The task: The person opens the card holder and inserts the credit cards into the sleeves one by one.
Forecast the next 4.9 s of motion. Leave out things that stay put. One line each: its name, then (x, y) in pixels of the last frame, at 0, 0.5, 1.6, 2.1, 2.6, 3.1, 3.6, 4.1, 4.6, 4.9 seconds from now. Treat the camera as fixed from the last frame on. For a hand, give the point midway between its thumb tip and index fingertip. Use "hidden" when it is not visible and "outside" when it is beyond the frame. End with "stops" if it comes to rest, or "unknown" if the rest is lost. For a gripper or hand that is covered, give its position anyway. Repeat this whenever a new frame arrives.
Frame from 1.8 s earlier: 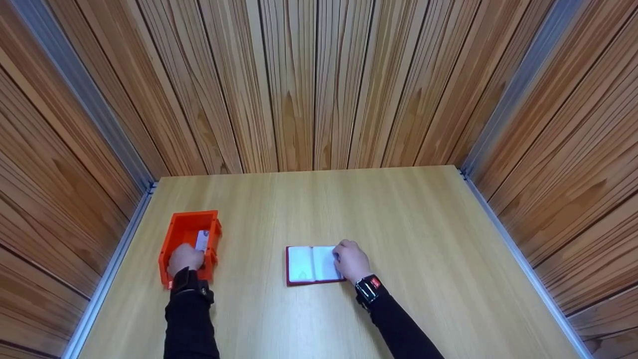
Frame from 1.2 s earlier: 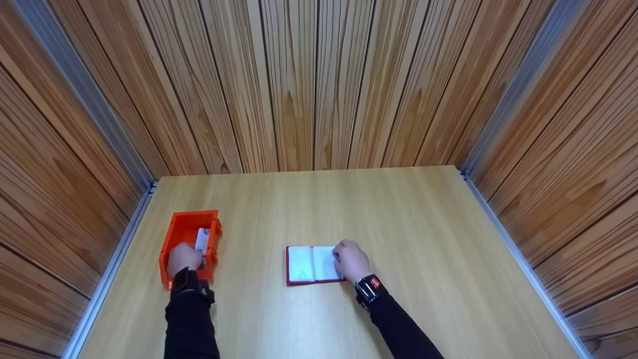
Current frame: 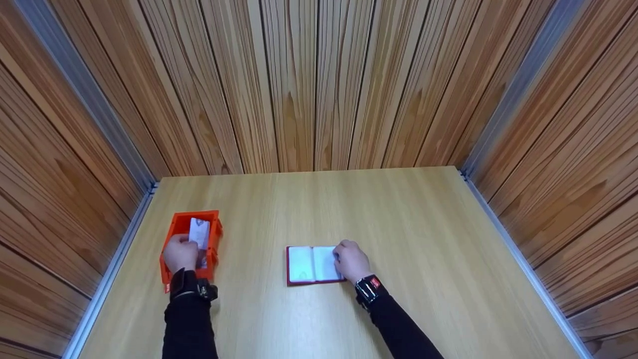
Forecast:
white credit card: (199, 233) (193, 218) (244, 211) (280, 227) (308, 242) (315, 243) (319, 244) (324, 248) stops
left hand: (195, 242) (190, 226) (240, 221) (275, 238) (304, 252) (311, 254) (298, 251) (291, 254) (292, 264) (292, 265)
right hand: (340, 259) (341, 259) (339, 258) (333, 241) (326, 239) (328, 242) (332, 243) (337, 246) stops

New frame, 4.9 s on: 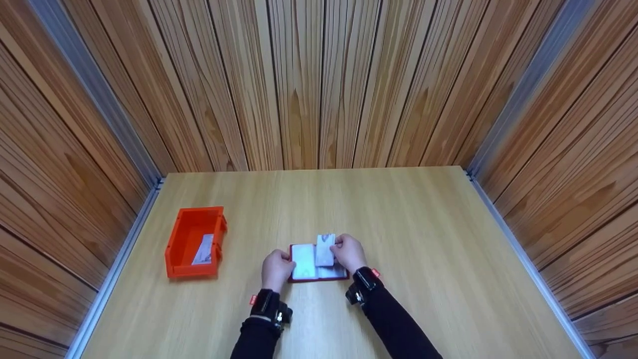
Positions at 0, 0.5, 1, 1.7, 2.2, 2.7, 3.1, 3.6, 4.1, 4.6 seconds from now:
white credit card: (325, 250) (325, 250) (321, 255) (319, 260) (311, 261) (307, 261) stops
right hand: (338, 247) (338, 248) (335, 253) (332, 258) (324, 257) (320, 255) (320, 256) (329, 245) (340, 244) (342, 248)

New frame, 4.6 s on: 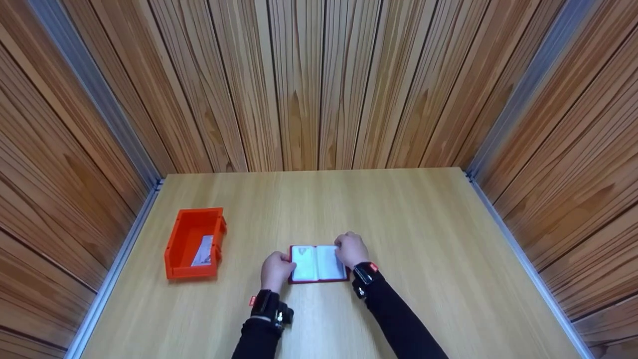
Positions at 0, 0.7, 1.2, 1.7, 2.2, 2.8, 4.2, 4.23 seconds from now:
left hand: (296, 265) (296, 264) (296, 265) (296, 265) (296, 265) (308, 258) (324, 267) (323, 266)
right hand: (342, 249) (342, 251) (342, 253) (338, 257) (334, 259) stops

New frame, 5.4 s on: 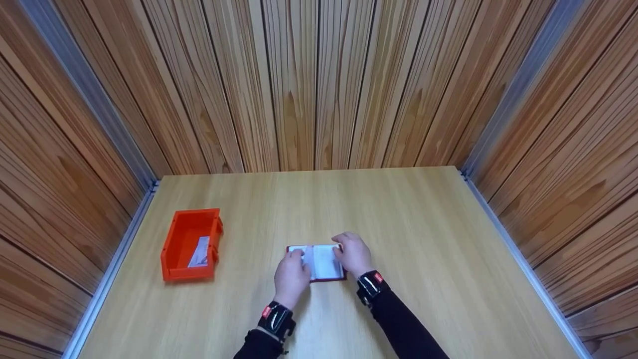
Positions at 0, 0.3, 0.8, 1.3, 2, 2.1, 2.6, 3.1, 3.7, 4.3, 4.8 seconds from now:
left hand: (310, 261) (303, 260) (297, 265) (294, 268) (283, 256) (275, 251) (238, 234) (205, 226) (199, 239) (201, 247) (202, 251)

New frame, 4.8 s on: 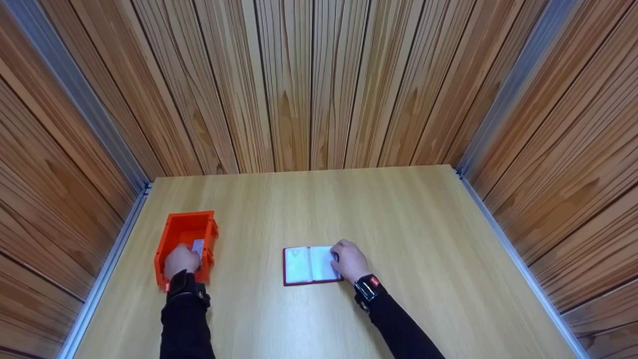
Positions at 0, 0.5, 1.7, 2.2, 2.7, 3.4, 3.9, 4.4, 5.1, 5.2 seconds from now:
white credit card: (198, 249) (198, 249) (198, 250) (197, 247) (195, 245) (185, 219) (212, 209) (241, 221) (278, 228) (284, 230)
right hand: (337, 258) (337, 258) (337, 259) (337, 258) (337, 258) (337, 258) (337, 258) (337, 258) (331, 242) (330, 236)

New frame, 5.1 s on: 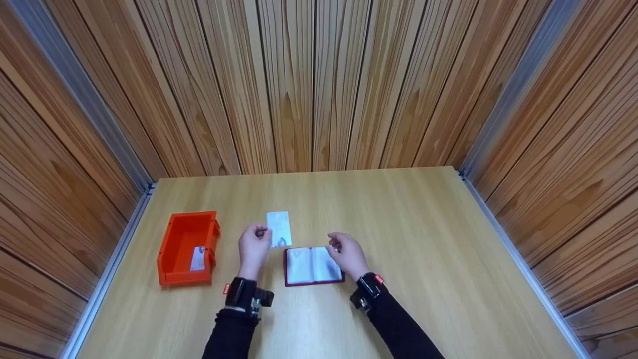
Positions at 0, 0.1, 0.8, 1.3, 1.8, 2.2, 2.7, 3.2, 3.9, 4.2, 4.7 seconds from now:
white credit card: (279, 228) (285, 231) (309, 239) (314, 240) (321, 246) (322, 251) (319, 255) (319, 258) (317, 260) (315, 262) (310, 263)
left hand: (273, 231) (279, 232) (304, 240) (304, 241) (292, 252) (290, 260) stops
right hand: (333, 243) (331, 237) (324, 235) (327, 238) (334, 244) (335, 248) (332, 251) (331, 253) (328, 257) (328, 258) (323, 260)

